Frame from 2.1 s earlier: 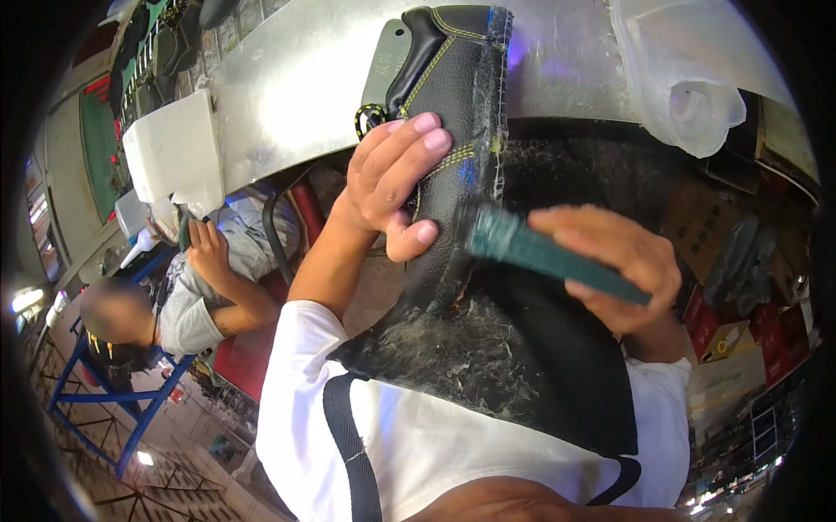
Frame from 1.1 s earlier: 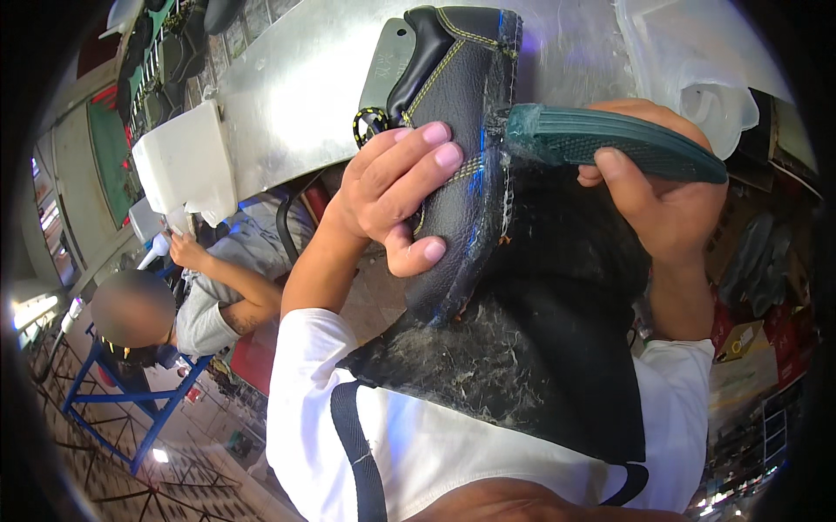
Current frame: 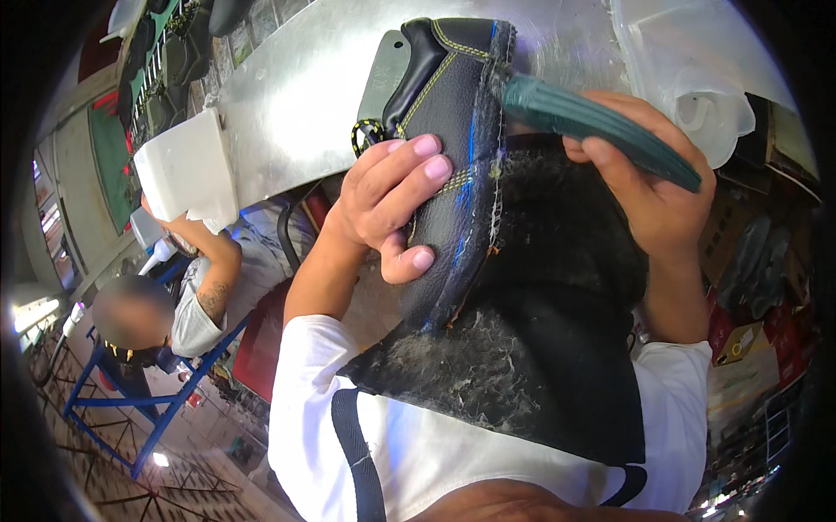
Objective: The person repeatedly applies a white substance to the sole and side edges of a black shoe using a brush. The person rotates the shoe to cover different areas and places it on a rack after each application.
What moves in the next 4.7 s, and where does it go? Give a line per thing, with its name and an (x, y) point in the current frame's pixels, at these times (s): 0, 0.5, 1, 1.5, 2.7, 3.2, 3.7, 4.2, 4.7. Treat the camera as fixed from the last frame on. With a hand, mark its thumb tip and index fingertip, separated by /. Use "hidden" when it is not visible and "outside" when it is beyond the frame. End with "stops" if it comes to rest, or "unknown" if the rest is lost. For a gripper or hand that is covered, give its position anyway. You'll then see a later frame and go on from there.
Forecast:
black leather shoe with yellow stitching: (453, 159) (450, 159) (453, 158) (459, 172) (510, 196) (510, 170) (515, 174) (534, 133) (508, 100)
teal-handled brush: (594, 124) (593, 170) (598, 132) (605, 222) (671, 255) (709, 272) (695, 345) (726, 391) (731, 377)
left hand: (430, 237)/(431, 241) (429, 236)/(444, 205) (431, 246)/(452, 201) (446, 237)/(463, 212) (475, 154)/(500, 132) (489, 145)/(495, 89) (480, 142)/(507, 71) (480, 139)/(509, 12) (476, 179)/outside
right hand: (592, 139)/(586, 103) (601, 190)/(581, 159) (599, 143)/(582, 108) (609, 240)/(592, 205) (700, 278)/(662, 254) (725, 320)/(733, 229) (687, 386)/(698, 310) (711, 399)/(757, 362) (736, 388)/(763, 356)

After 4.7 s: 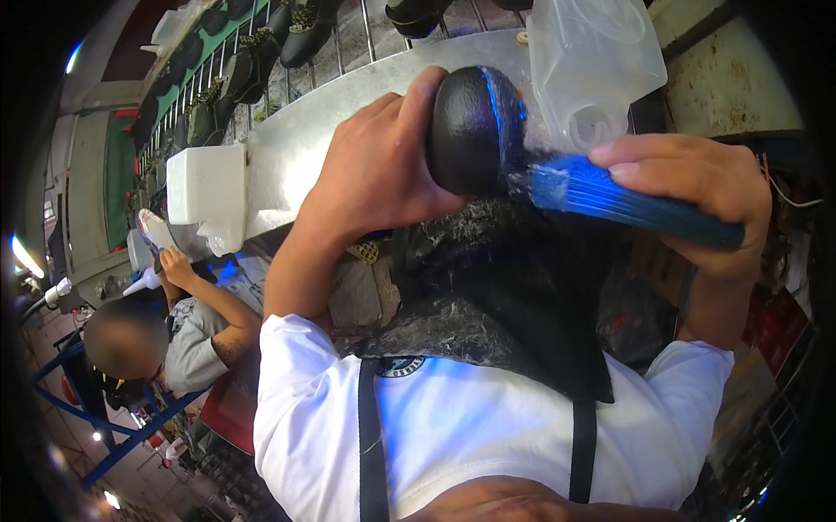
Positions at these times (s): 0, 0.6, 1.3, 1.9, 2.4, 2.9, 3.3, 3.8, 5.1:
black leather shoe with yellow stitching: (473, 133) (476, 142) (457, 96) (439, 93) (437, 86) (428, 86) (428, 81) (383, 91) (445, 146)
teal-handled brush: (627, 201) (628, 103) (591, 126) (567, 117) (579, 81) (556, 92) (530, 125) (618, 143) (589, 130)
left hand: (454, 189)/(443, 71) (450, 193)/(449, 78) (460, 152)/(460, 67) (458, 120)/(434, 22) (453, 119)/(428, 12) (450, 110)/(424, 4) (446, 113)/outside (421, 156)/(380, 91) (400, 134)/(410, 65)
right hand: (646, 218)/(627, 167) (664, 128)/(618, 67) (613, 146)/(585, 103) (577, 126)/(556, 91) (589, 108)/(568, 65) (563, 102)/(552, 72) (539, 137)/(520, 106) (614, 140)/(623, 133) (637, 141)/(598, 124)

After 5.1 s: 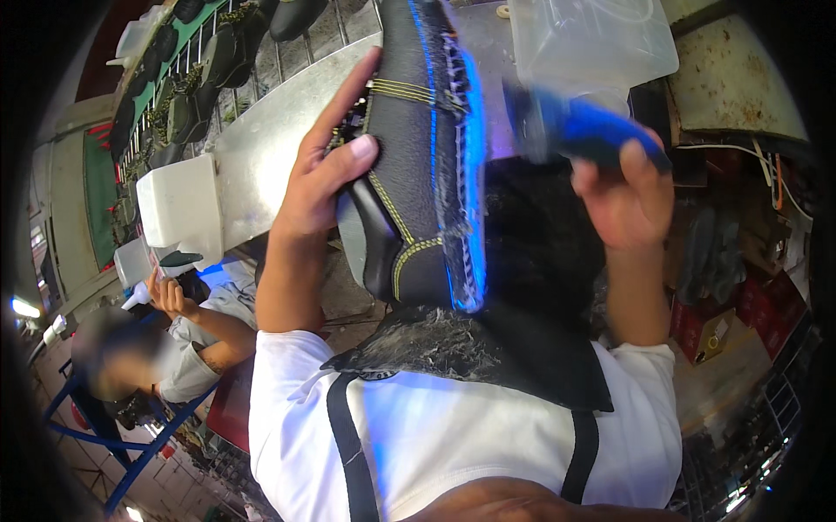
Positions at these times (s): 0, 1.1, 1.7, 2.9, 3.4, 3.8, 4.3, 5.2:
black leather shoe with yellow stitching: (421, 150) (433, 184) (442, 191) (434, 196) (421, 161) (401, 139) (399, 108) (394, 173)
teal-handled brush: (584, 128) (649, 138) (637, 225) (618, 295) (631, 211) (616, 240) (630, 152) (613, 146)
left hand: (368, 144)/(377, 59) (388, 202)/(397, 69) (394, 201)/(401, 63) (400, 139)/(405, 17) (376, 91)/(389, 17) (338, 64)/(356, 23) (309, 64)/(351, 42) (375, 194)/(439, 194)
right hand: (637, 142)/(594, 121) (645, 171)/(639, 110) (634, 249)/(640, 208) (622, 325)/(615, 273) (658, 241)/(633, 181) (635, 279)/(615, 201) (641, 203)/(610, 147) (618, 172)/(592, 134)

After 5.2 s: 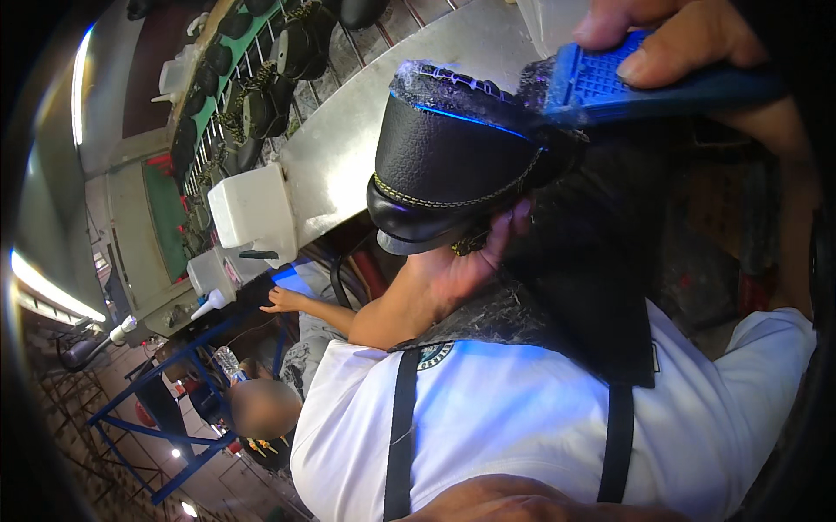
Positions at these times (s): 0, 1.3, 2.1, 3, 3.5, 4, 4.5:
black leather shoe with yellow stitching: (464, 150) (481, 176) (475, 182) (470, 184) (479, 142) (467, 135) (467, 126)
teal-handled brush: (647, 84) (650, 107) (658, 128) (697, 127) (606, 16) (664, 98) (712, 184)
left hand: (449, 171)/(509, 165) (487, 183)/(544, 187) (493, 179)/(550, 185) (473, 170)/(524, 160) (395, 93)/(431, 61) (359, 103)/(398, 73) (353, 109)/(391, 66)
right hand: (659, 108)/(625, 74) (664, 120)/(657, 112) (672, 143)/(661, 139) (712, 140)/(697, 133) (713, 43)/(678, 10) (710, 128)/(648, 61) (732, 192)/(690, 145)

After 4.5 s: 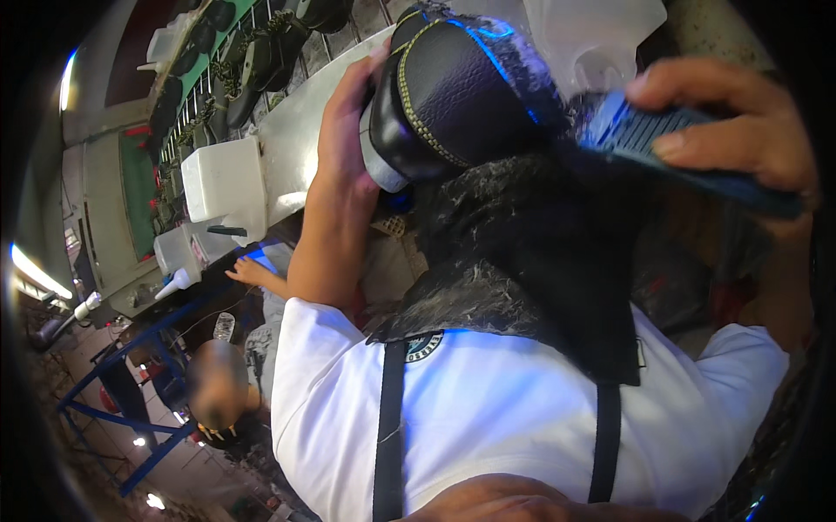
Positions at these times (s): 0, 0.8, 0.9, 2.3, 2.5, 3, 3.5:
black leather shoe with yellow stitching: (457, 94) (371, 20) (371, 22) (409, 65) (425, 81) (434, 76) (402, 68)
teal-handled brush: (679, 150) (678, 119) (677, 117) (657, 52) outside (609, 13) (625, 83)
left hand: (354, 68)/(396, 33) (326, 42)/outside (324, 43)/outside (375, 137)/(339, 19) (388, 141)/(360, 26) (395, 135)/(370, 24) (368, 123)/(338, 22)
right hand: (698, 159)/(660, 116) (682, 145)/(684, 103) (680, 145)/(683, 103) (678, 81)/(655, 16) (672, 16)/outside (634, 41)/outside (645, 110)/(622, 59)

